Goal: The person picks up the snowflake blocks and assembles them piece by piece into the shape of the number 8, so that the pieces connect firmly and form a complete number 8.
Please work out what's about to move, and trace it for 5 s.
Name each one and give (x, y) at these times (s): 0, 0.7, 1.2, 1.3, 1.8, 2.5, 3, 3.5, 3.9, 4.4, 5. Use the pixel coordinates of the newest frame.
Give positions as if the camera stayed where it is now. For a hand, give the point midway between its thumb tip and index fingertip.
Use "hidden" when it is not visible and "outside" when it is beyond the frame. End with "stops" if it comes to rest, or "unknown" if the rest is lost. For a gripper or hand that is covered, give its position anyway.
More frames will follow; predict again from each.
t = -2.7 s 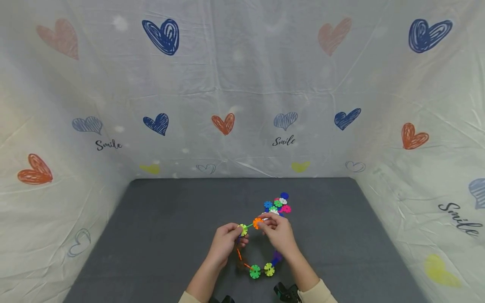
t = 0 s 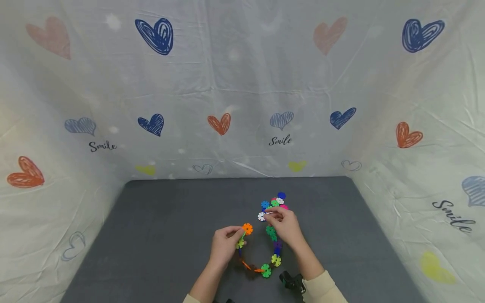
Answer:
orange snowflake block: (248, 229) (241, 228) (240, 228) (241, 228) (240, 226) (243, 225) (245, 228) (245, 229) (243, 226) (238, 227) (238, 228)
pink snowflake block: (285, 207) (282, 209) (283, 208) (283, 208) (281, 208) (255, 223) (254, 225) (252, 227) (252, 224) (246, 224) (247, 225)
green snowflake block: (270, 230) (265, 228) (264, 228) (264, 228) (263, 227) hidden hidden hidden (265, 232) (257, 222) (257, 222)
right hand: (263, 214) (287, 209) (283, 208) (283, 208) (280, 211) (252, 225) (251, 227) (249, 229) (257, 220) (274, 215) (275, 215)

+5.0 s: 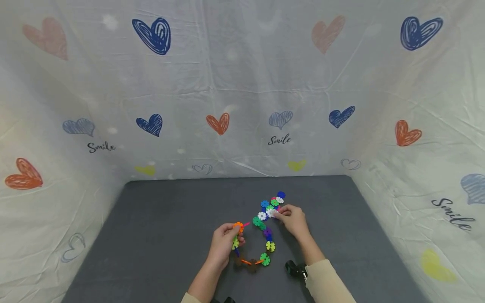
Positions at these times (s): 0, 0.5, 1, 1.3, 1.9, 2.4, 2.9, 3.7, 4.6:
orange snowflake block: (238, 227) (239, 228) (240, 228) (240, 229) (241, 230) (243, 229) (244, 238) stops
pink snowflake block: (246, 225) (247, 226) (247, 225) (248, 226) (247, 228) (248, 227) (249, 230) (244, 234) (244, 235)
white snowflake block: (272, 213) (259, 220) (255, 222) (254, 223) (253, 225) (255, 224) (253, 227) (248, 228) (248, 228)
right hand: (275, 214) (258, 219) (254, 221) (253, 222) (251, 223) (253, 222) (251, 224) (278, 198) (277, 201)

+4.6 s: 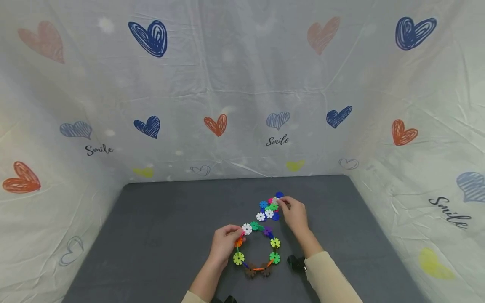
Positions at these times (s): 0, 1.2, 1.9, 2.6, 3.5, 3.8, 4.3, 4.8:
multicolored snowflake block chain: (257, 249) (253, 247) (257, 251) (251, 249) (247, 248) (248, 247) stops
orange snowflake block: (240, 242) (237, 240) (239, 243) (235, 241) (225, 231) stops
white snowflake block: (247, 229) (243, 226) (245, 230) (241, 229) (235, 225) stops
white snowflake block: (276, 200) (253, 225) (253, 227) hidden (243, 225) stops
right hand: (276, 202) (252, 229) (252, 230) (249, 227) (251, 228) stops

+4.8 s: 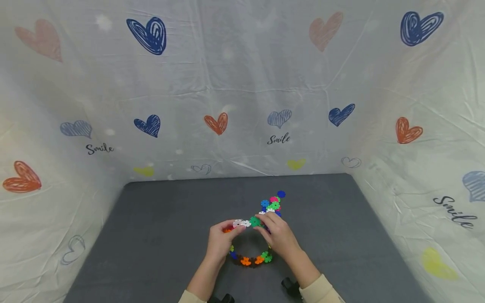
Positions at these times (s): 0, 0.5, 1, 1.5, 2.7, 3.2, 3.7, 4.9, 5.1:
multicolored snowflake block chain: (250, 243) (252, 246) (245, 239) (246, 233) (245, 226) (245, 227) (246, 227) (245, 231) (244, 233)
pink snowflake block: hidden hidden (227, 229) (227, 223) (226, 217) stops
white snowflake block: (238, 223) (240, 226) (229, 222) (230, 216) (229, 210) (229, 211) (228, 211) (234, 211) (234, 212)
white snowflake block: (246, 223) (248, 226) (235, 220) (237, 214) (235, 207) (236, 207) (235, 207) (241, 210) (242, 211)
green snowflake block: (255, 221) (254, 223) (241, 217) (243, 211) (241, 204) (242, 205) (241, 204) (248, 208) (249, 210)
left hand: (241, 224) (243, 225) (223, 221) (222, 223) (219, 214) (219, 215) (219, 215) (211, 207) (211, 207)
right hand: (253, 224) (251, 225) (270, 220) (263, 225) (266, 216) (265, 218) (266, 216) (262, 221) (259, 226)

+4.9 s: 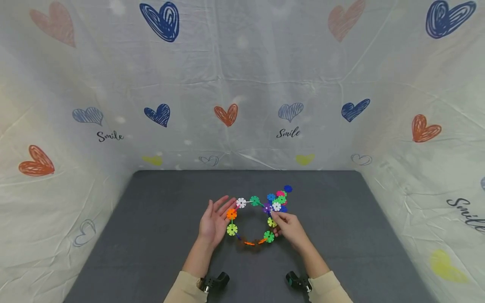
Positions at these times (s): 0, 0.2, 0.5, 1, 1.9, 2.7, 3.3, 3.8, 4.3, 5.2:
multicolored snowflake block chain: (251, 223) (250, 225) (253, 216) (254, 209) stops
orange snowflake block: (232, 214) (231, 214) (237, 202) (240, 193) stops
pink snowflake block: (236, 208) (236, 209) (242, 198) (246, 190) stops
white snowflake block: (241, 203) (241, 204) (247, 195) (252, 187) stops
white snowflake block: (248, 202) (248, 204) (254, 195) (259, 188) stops
green snowflake block: (255, 200) (255, 203) (261, 195) (266, 190) stops
left hand: (218, 198) (218, 198) (225, 203) (235, 212) (236, 210) (233, 209) (228, 208) (234, 210) stops

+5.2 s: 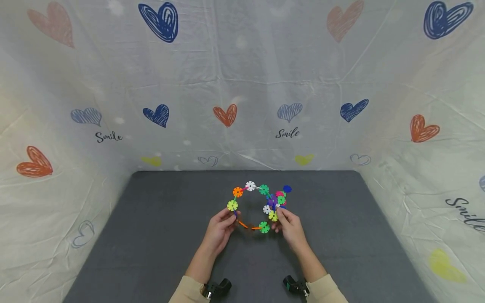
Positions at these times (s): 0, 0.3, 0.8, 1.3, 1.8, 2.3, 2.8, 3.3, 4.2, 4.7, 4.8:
multicolored snowflake block chain: (253, 209) (253, 208) (259, 223) (255, 239) (252, 241) (251, 243) (252, 246) (256, 248) (254, 252) (252, 249) (252, 248)
orange snowflake block: (238, 192) (238, 192) (244, 206) hidden hidden hidden hidden (236, 241) (238, 244) (235, 238) (235, 238)
pink snowflake block: (244, 189) (244, 189) (251, 204) hidden hidden hidden hidden (240, 235) (242, 237) (238, 233) (239, 232)
white snowflake block: (250, 186) (250, 186) (257, 200) (246, 217) (234, 218) (238, 222) (241, 225) (245, 229) (247, 231) (242, 227) (242, 226)
white snowflake block: (257, 188) (257, 188) (264, 203) (253, 217) (252, 221) (252, 226) (252, 226) (252, 226) (254, 229) (272, 214) (272, 214)
green snowflake block: (264, 189) (264, 190) (272, 205) (260, 216) (264, 215) (257, 216) (253, 221) (250, 218) (244, 214) stops
left hand: (235, 211) (235, 213) (242, 222) (254, 218) (248, 220) stops
right hand: (273, 210) (275, 209) (263, 204) (253, 217) (255, 219) (257, 217) (256, 223) (260, 225) (252, 233) (270, 213) (268, 213)

